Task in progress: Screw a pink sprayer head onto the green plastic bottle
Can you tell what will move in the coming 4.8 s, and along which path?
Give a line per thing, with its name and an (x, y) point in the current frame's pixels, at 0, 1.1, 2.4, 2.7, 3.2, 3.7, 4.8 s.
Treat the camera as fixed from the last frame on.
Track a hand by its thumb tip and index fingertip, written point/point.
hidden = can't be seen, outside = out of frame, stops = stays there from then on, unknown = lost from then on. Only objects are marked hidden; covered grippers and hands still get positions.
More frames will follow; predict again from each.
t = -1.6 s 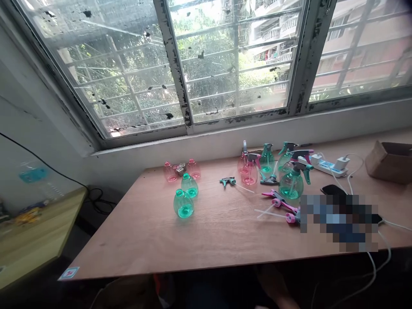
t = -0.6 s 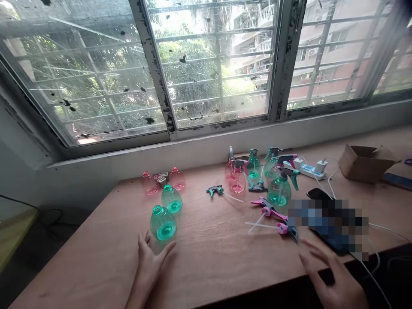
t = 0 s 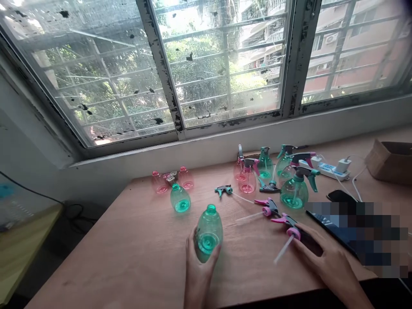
green plastic bottle: (209, 233) (240, 247) (244, 248) (246, 246) stops
pink and grey sprayer head: (296, 230) (288, 229) (293, 249) (296, 249) (299, 251) stops
left hand: (214, 243)/(197, 228) (227, 240)/(220, 228) (247, 260)/(222, 227) (251, 261)/(221, 225) (251, 263)/(225, 228) stops
right hand: (293, 236)/(293, 224) (290, 232)/(292, 219) (269, 247)/(271, 242) (271, 247)/(274, 243) (274, 249)/(273, 243) (274, 250)/(275, 245) (274, 246)/(276, 242)

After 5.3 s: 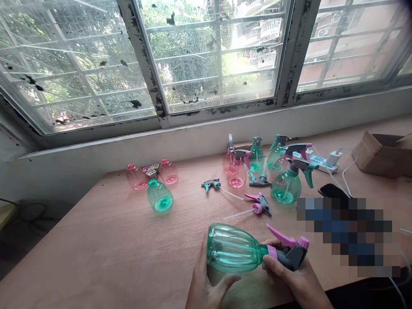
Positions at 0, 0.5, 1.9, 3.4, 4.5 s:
left hand: (236, 270)/(210, 229) (237, 271)/(212, 231) (241, 274)/(223, 241) (243, 275)/(223, 235) (239, 267)/(221, 231)

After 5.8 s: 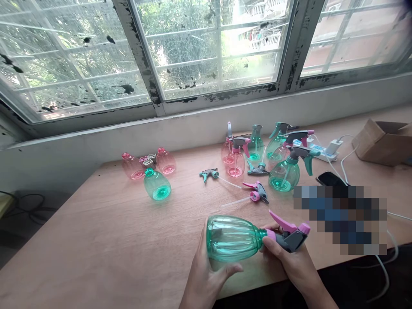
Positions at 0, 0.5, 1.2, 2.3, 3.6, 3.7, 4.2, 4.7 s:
left hand: (240, 263)/(214, 218) (239, 260)/(210, 215) (237, 257)/(214, 217) (237, 256)/(213, 217) (233, 250)/(220, 220) (234, 251)/(219, 220) (234, 252)/(212, 217) (231, 250)/(212, 216)

